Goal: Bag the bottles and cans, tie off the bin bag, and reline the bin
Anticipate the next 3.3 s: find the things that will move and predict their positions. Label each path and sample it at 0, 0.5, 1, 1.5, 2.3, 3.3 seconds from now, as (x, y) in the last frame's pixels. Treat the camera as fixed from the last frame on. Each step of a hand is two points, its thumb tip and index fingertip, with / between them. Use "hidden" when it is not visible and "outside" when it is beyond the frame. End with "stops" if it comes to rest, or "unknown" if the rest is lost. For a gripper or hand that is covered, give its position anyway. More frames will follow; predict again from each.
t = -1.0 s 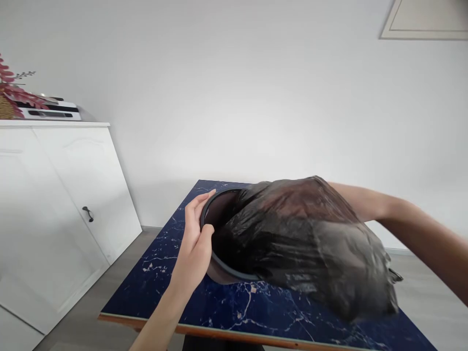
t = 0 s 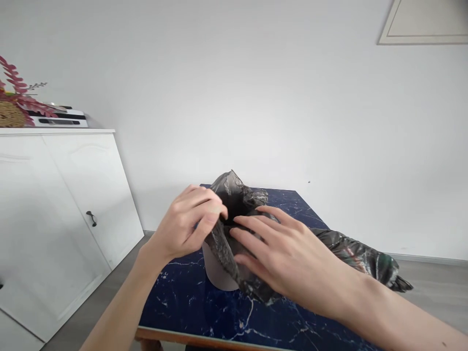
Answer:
small grey waste bin: (221, 263) (221, 263) (221, 263) (221, 263) (237, 233) (294, 206)
empty black bin liner: (238, 224) (229, 233) (233, 232) (232, 226) (236, 208) (299, 190)
left hand: (216, 210)/(227, 222) (186, 215)/(190, 233) (203, 185)/(201, 189) (209, 192)/(207, 194) (225, 266)/(218, 224) (223, 253)/(221, 238)
right hand: (236, 252)/(235, 240) (269, 244)/(263, 234) (267, 202)/(271, 201) (268, 215)/(267, 212) (236, 219)/(250, 220) (294, 203)/(328, 192)

